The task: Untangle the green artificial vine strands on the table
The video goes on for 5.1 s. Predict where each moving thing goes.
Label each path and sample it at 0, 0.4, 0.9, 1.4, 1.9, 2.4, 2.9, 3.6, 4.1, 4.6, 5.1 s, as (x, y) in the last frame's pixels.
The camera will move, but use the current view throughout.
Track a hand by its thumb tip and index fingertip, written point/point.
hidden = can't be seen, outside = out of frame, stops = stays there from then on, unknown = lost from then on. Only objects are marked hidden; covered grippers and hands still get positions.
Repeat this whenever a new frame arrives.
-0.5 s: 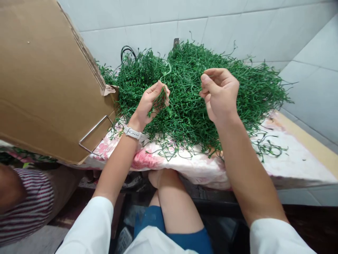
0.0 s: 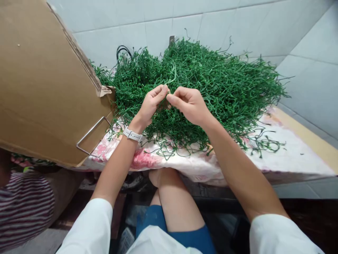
green artificial vine sprig with curly tendril: (167, 92) (172, 101) (155, 95) (165, 95) (164, 96) (158, 104) (152, 94) (145, 92) (159, 75) (153, 81) (139, 78)
left hand: (169, 84)/(169, 97) (171, 91)/(160, 110) (153, 74)/(162, 91) (169, 86)/(175, 96) (169, 88)/(176, 91) (165, 89)/(173, 89) (146, 82)/(155, 73) (143, 80)/(147, 87) (162, 60)/(165, 68) (155, 65)/(159, 75) (133, 57)/(139, 74)
right hand: (166, 99)/(175, 106) (179, 105)/(188, 111) (189, 77)/(197, 72) (167, 101)/(177, 107) (166, 108)/(175, 115) (173, 104)/(177, 113) (191, 80)/(183, 95) (248, 47)/(230, 75) (210, 66)/(205, 79) (192, 80)/(192, 96) (204, 70)/(206, 74)

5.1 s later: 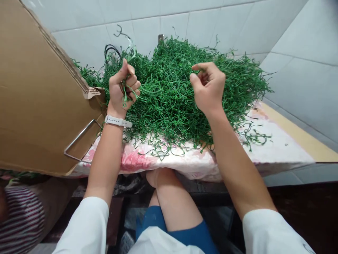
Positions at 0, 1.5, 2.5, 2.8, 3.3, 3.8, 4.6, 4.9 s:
green artificial vine sprig with curly tendril: (127, 78) (155, 82) (148, 83) (140, 82) (132, 79) (121, 79) (103, 59) outside
left hand: (120, 56)/(126, 73) (155, 73)/(158, 74) (148, 70)/(146, 84) (134, 66)/(140, 79) (128, 59)/(130, 73) (117, 62)/(120, 74) (96, 38)/(101, 56) outside
right hand: (192, 69)/(195, 73) (171, 84)/(176, 96) (195, 73)/(190, 65) (179, 84)/(176, 98) (157, 106)/(171, 112) (181, 77)/(179, 77) (144, 70)/(153, 80) outside

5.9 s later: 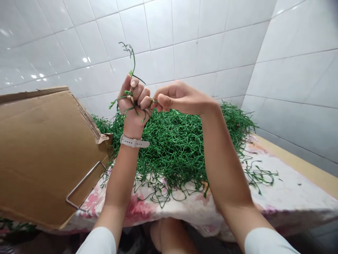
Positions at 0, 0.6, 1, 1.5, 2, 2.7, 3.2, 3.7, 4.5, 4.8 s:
green artificial vine sprig with curly tendril: (131, 90) (124, 98) (104, 100) (104, 78) (135, 63) (151, 76) (160, 91) (134, 91) (136, 77) (127, 86)
left hand: (112, 70)/(132, 88) (108, 73)/(124, 88) (87, 72)/(97, 92) (90, 59)/(104, 51) (129, 63)/(131, 48) (161, 74)/(156, 77) (165, 87)/(159, 110) (119, 69)/(141, 111) (143, 77)/(144, 107) (119, 67)/(133, 112)
right hand: (154, 103)/(159, 112) (161, 98)/(168, 103) (151, 89)/(150, 101) (164, 92)/(167, 93) (156, 71)/(160, 78) (175, 55)/(168, 97) (161, 94)/(170, 106) unknown

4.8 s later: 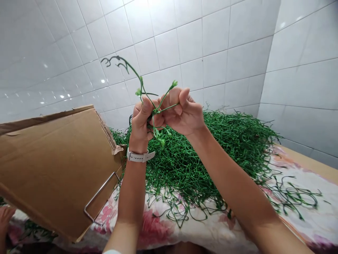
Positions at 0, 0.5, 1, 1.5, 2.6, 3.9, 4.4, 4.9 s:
green artificial vine sprig with curly tendril: (151, 104) (148, 100) (162, 101) (166, 107) (157, 107) (174, 100) (164, 103) (174, 107)
single green vine strand: (169, 95) (193, 59) hidden hidden hidden hidden hidden hidden
left hand: (149, 92)/(153, 125) (143, 84)/(153, 113) (168, 94)/(166, 113) (162, 85)/(164, 114) (134, 94)/(152, 112) (172, 99)/(164, 122) (151, 96)/(156, 120) (161, 111)/(164, 111)
right hand: (182, 83)/(179, 112) (191, 65)/(188, 95) (180, 95)/(186, 110) (178, 107)/(185, 120) (191, 80)/(184, 105) (176, 77)/(172, 100) (192, 70)/(179, 100) (196, 73)/(190, 94)

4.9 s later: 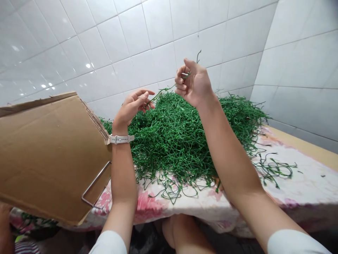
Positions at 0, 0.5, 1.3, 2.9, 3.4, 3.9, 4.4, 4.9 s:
green artificial vine sprig with curly tendril: (165, 90) (160, 91) (159, 93) (144, 95) (123, 91) (137, 88) (159, 73) (215, 6)
single green vine strand: hidden hidden hidden (157, 89) (191, 52) hidden hidden hidden
left hand: (151, 95)/(155, 96) (145, 103)/(145, 98) (141, 104)/(141, 102) (138, 98)/(133, 94) (116, 96)/(109, 94) (122, 83)/(113, 85) (145, 82)/(132, 81) (122, 59)/(135, 71)
right hand: (189, 47)/(182, 74) (189, 65)/(182, 81) (186, 69)/(189, 77) (149, 70)/(157, 87) (197, 36)/(194, 52) (163, 73)/(171, 94) (157, 74)/(174, 84) (214, 13)/(207, 52)

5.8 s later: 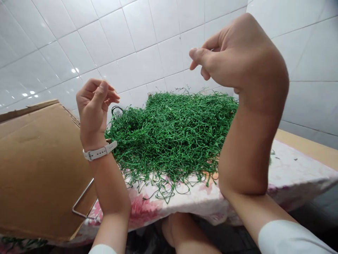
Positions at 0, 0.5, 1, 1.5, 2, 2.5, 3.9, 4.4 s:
green artificial vine bunch: hidden hidden hidden (129, 107) (146, 97) (145, 96) (178, 66) (164, 70)
left hand: (109, 83)/(110, 90) (124, 116)/(123, 113) (123, 114)/(123, 116) (124, 97)/(125, 102) (142, 93)/(143, 92) (151, 104)/(146, 106) (123, 125)/(123, 124) (133, 131)/(125, 94)
right hand: (190, 55)/(197, 73) (171, 72)/(179, 84) (157, 88)/(167, 95) (147, 104)/(155, 106) (143, 102)/(152, 107) (144, 96)/(156, 100) (202, 37)/(198, 43) (166, 43)/(174, 56)

